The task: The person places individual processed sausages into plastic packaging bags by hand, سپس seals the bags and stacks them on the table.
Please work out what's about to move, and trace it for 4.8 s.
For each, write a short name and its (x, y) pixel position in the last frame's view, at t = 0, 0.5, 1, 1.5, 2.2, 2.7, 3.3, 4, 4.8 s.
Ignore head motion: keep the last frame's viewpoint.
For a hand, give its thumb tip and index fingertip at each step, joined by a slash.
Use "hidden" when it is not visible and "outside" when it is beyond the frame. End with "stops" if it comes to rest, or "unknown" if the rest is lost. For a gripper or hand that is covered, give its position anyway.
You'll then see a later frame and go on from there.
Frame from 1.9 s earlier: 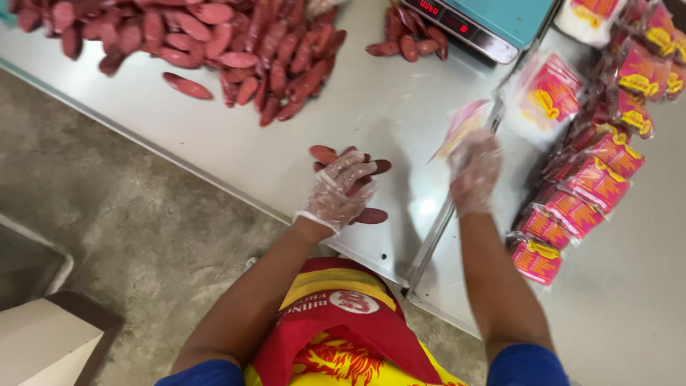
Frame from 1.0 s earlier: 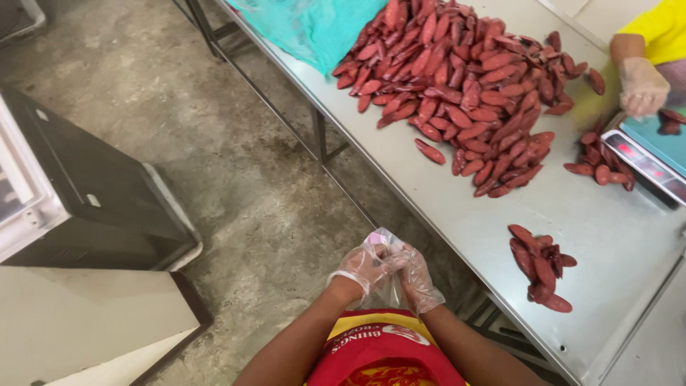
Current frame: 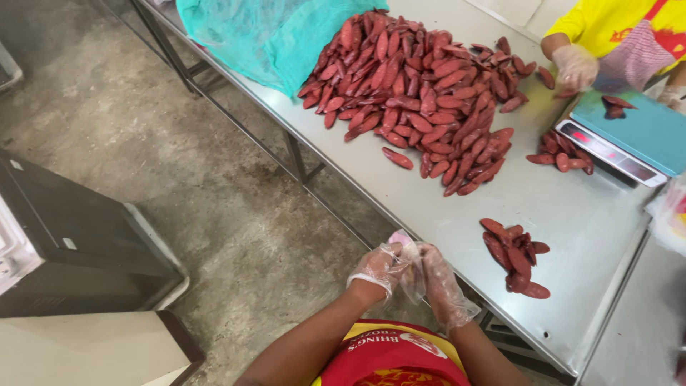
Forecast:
pink-labelled plastic bag: (406, 255) (426, 224) (513, 220) (519, 271) (503, 323) (488, 302) (466, 291) (463, 270) (464, 278)
long red sausage slice: (533, 289) (533, 289) (533, 289) (533, 289) (533, 289) (507, 300) (480, 311) hidden hidden
left hand: (396, 245)/(404, 253) (418, 245)/(421, 228) (467, 227)/(466, 223) (479, 272)/(494, 254) (420, 307)/(438, 291) (443, 279)/(445, 274) (423, 300)/(420, 300) (423, 277)/(424, 281) (421, 257)/(419, 249)
right hand: (423, 251)/(415, 253) (442, 248)/(440, 235) (508, 257)/(513, 250) (526, 301)/(519, 279) (526, 344)/(518, 325) (498, 328)/(504, 303) (448, 294)/(456, 275) (440, 272)/(441, 258) (449, 279)/(463, 271)

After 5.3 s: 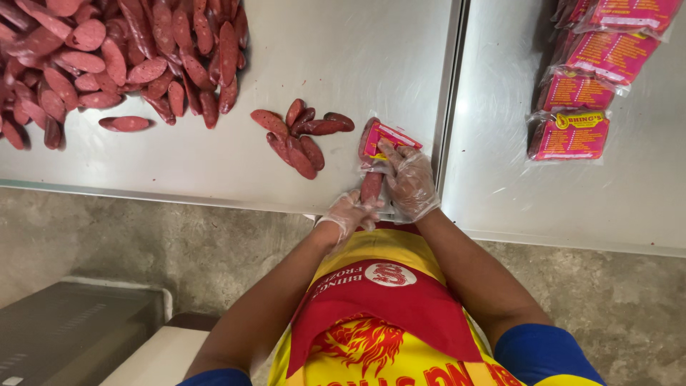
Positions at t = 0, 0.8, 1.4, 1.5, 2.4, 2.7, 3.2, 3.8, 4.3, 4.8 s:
oval red sausage slice: (300, 160) (313, 158) (378, 195) (375, 192) hidden hidden hidden hidden hidden hidden
oval red sausage slice: (269, 121) (269, 121) (269, 121) (269, 121) (256, 128) (277, 160) (290, 183) (312, 193) (377, 198) (390, 187)
left hand: (374, 203)/(370, 194) (321, 170)/(299, 158) (371, 199)/(370, 193) (370, 193)/(366, 193) (278, 127)/(254, 116) (279, 141)/(276, 138) (290, 176)/(295, 159) (305, 184)/(309, 182) (363, 199)/(368, 195) (386, 196)/(382, 191)
right hand: (385, 163)/(380, 141) (383, 173)/(379, 154) (404, 185)/(400, 150) (399, 190)/(391, 158) (404, 158)/(400, 159) (405, 162)/(401, 159) (404, 161)/(400, 159) (409, 161)/(403, 156) (411, 158)/(399, 152) (376, 164)/(363, 151)

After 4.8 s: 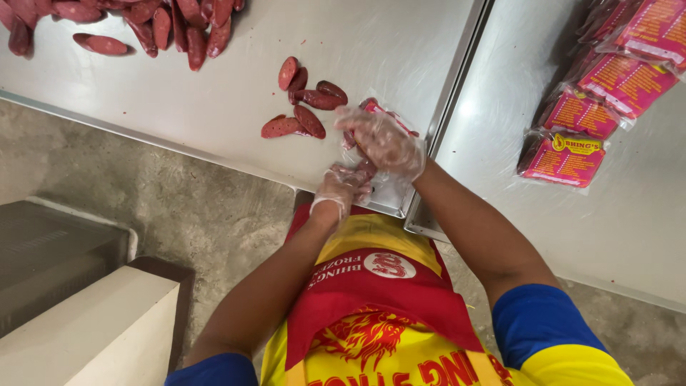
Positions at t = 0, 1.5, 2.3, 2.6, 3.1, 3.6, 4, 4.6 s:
pink-labelled plastic bag: (381, 129) (379, 133) (380, 141) (378, 144) (374, 145) (382, 144) (381, 142) (378, 136)
short dark red sausage slice: (332, 91) (332, 91) (332, 91) (332, 91) (332, 91) (335, 122) (337, 144) (339, 173)
dark red sausage slice: (298, 83) (298, 83) (294, 90) (339, 180) hidden hidden hidden hidden
left hand: (362, 181)/(359, 175) (312, 99)/(309, 72) (292, 104)/(285, 101) (329, 184)/(324, 178) (355, 164)/(355, 157) (343, 122)/(346, 103) (344, 115)/(343, 93) (341, 182)/(332, 173)
right hand: (356, 145)/(344, 128) (362, 165)/(377, 141) (365, 172)/(372, 162) (359, 176)/(362, 166) (360, 181)/(357, 174) (363, 174)/(354, 159) (360, 175)/(355, 159) (356, 167)/(347, 150)

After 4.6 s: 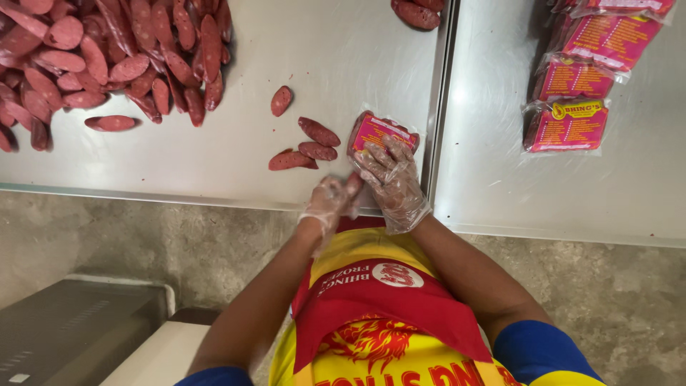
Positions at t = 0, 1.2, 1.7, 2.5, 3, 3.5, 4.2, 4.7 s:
pink-labelled plastic bag: (383, 140) (386, 152) (390, 153) (394, 152) (390, 151) (382, 150) (393, 151) (394, 153)
oval red sausage slice: (317, 151) (317, 151) (317, 151) (332, 162) (359, 190) hidden hidden hidden
small oval sausage slice: (281, 101) (293, 135) hidden hidden hidden hidden hidden hidden
long dark red sausage slice: (318, 132) (318, 132) (318, 132) (318, 132) (318, 132) (318, 132) (330, 136) (365, 184)
left hand: (357, 193)/(346, 186) (294, 136)/(282, 128) (378, 192)/(368, 189) (331, 164)/(327, 153) (357, 196)/(348, 190) (383, 178)/(373, 175) (321, 175)/(319, 140) (372, 197)/(364, 179)
right hand: (368, 175)/(356, 160) (373, 179)/(378, 154) (385, 186)/(386, 188) (382, 189)/(390, 165) (383, 185)/(384, 169) (387, 187)/(381, 180) (390, 179)/(376, 170) (378, 188)/(374, 175)

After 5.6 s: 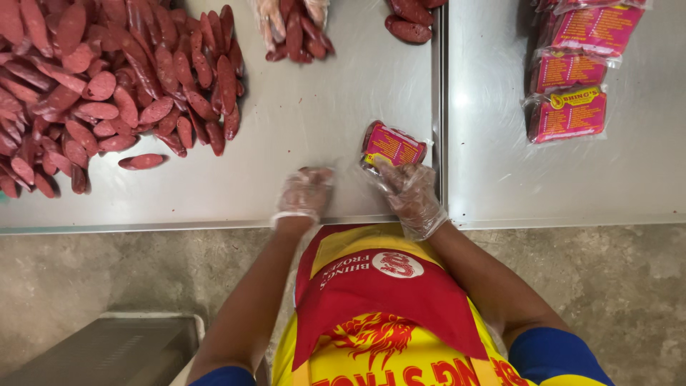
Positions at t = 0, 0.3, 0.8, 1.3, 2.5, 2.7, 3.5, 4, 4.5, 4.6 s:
pink-labelled plastic bag: (393, 151) (392, 152) (392, 156) (399, 155) (392, 159) (393, 160) (392, 164) (386, 163) (394, 165) (397, 164)
notched red sausage slice: (313, 174) (324, 187) (357, 190) (340, 198) hidden hidden hidden hidden hidden hidden
left hand: (328, 184)/(334, 183) (314, 196)/(335, 187) (358, 190)/(346, 188) (337, 186)/(327, 175) (377, 196)/(374, 179) (384, 198)/(382, 179) (384, 203)/(386, 198) (374, 202)/(382, 192) (391, 195)/(394, 193) (393, 192)/(395, 192)
right hand: (383, 179)/(369, 166) (391, 183)/(404, 169) (396, 190)/(402, 191) (404, 186)/(411, 184) (398, 202)/(401, 198) (397, 203)/(399, 199) (397, 205)/(398, 201) (394, 205)/(395, 202) (398, 209)/(398, 205) (398, 209)/(398, 204)

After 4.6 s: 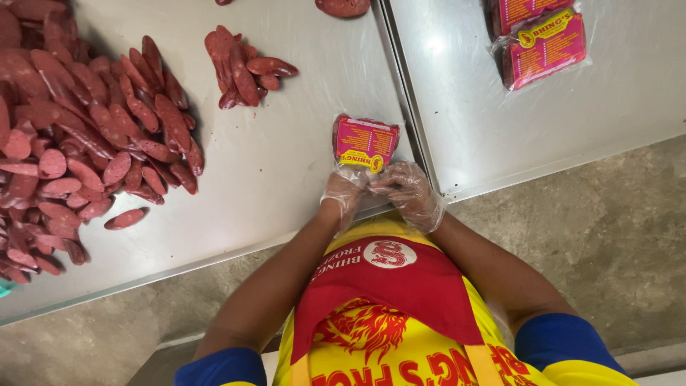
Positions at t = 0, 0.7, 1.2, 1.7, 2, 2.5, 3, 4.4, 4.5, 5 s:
pink-labelled plastic bag: (364, 146) (370, 137) (375, 141) (376, 143) (374, 143) (370, 140) (362, 137) (347, 150) (345, 149) (339, 157)
left hand: (369, 175)/(372, 173) (354, 173)/(341, 157) (360, 166)/(388, 137) (350, 176)/(349, 141) (348, 169)/(363, 139) (342, 165)/(342, 133) (334, 155)/(333, 131) (354, 140)/(351, 149) (344, 131)/(350, 140) (292, 201)/(262, 135)
right hand: (374, 192)/(373, 187) (368, 176)/(380, 166) (397, 174)/(396, 168) (394, 176)/(396, 168) (390, 174)/(391, 171) (382, 170)/(383, 165) (379, 174)/(380, 162) (380, 123)/(388, 104) (377, 122)/(360, 107) (354, 129)/(325, 141)

